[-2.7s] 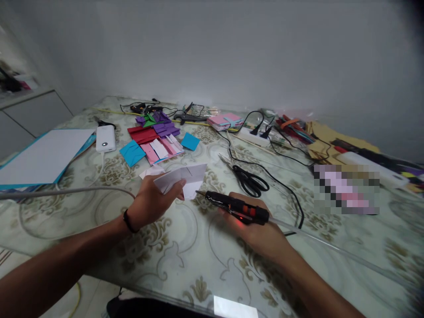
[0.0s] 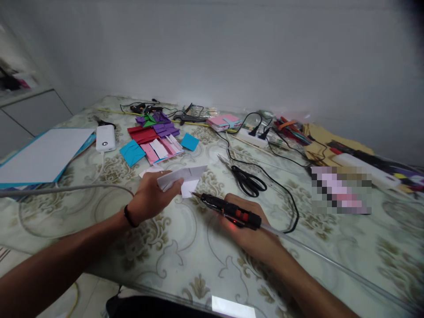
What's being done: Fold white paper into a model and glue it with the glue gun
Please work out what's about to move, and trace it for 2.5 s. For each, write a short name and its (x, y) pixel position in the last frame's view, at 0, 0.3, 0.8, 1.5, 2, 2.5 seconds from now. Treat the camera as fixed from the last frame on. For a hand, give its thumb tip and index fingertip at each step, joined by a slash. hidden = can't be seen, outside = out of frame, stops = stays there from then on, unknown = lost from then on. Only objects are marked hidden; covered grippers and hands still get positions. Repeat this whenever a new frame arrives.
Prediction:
folded white paper model: (184, 178) (183, 178) (187, 184) (189, 185) (186, 181) (184, 180)
black and red glue gun: (231, 211) (230, 210) (230, 210) (229, 208) (230, 204) (216, 195)
left hand: (181, 181)/(178, 191) (180, 181)/(179, 191) (185, 186)/(181, 197) (185, 189)/(182, 200) (182, 185)/(176, 196) (185, 184)/(183, 195)
right hand: (218, 211)/(234, 223) (219, 210)/(233, 222) (219, 209)/(233, 221) (217, 208)/(229, 219) (217, 204)/(227, 212) (225, 204)/(218, 190)

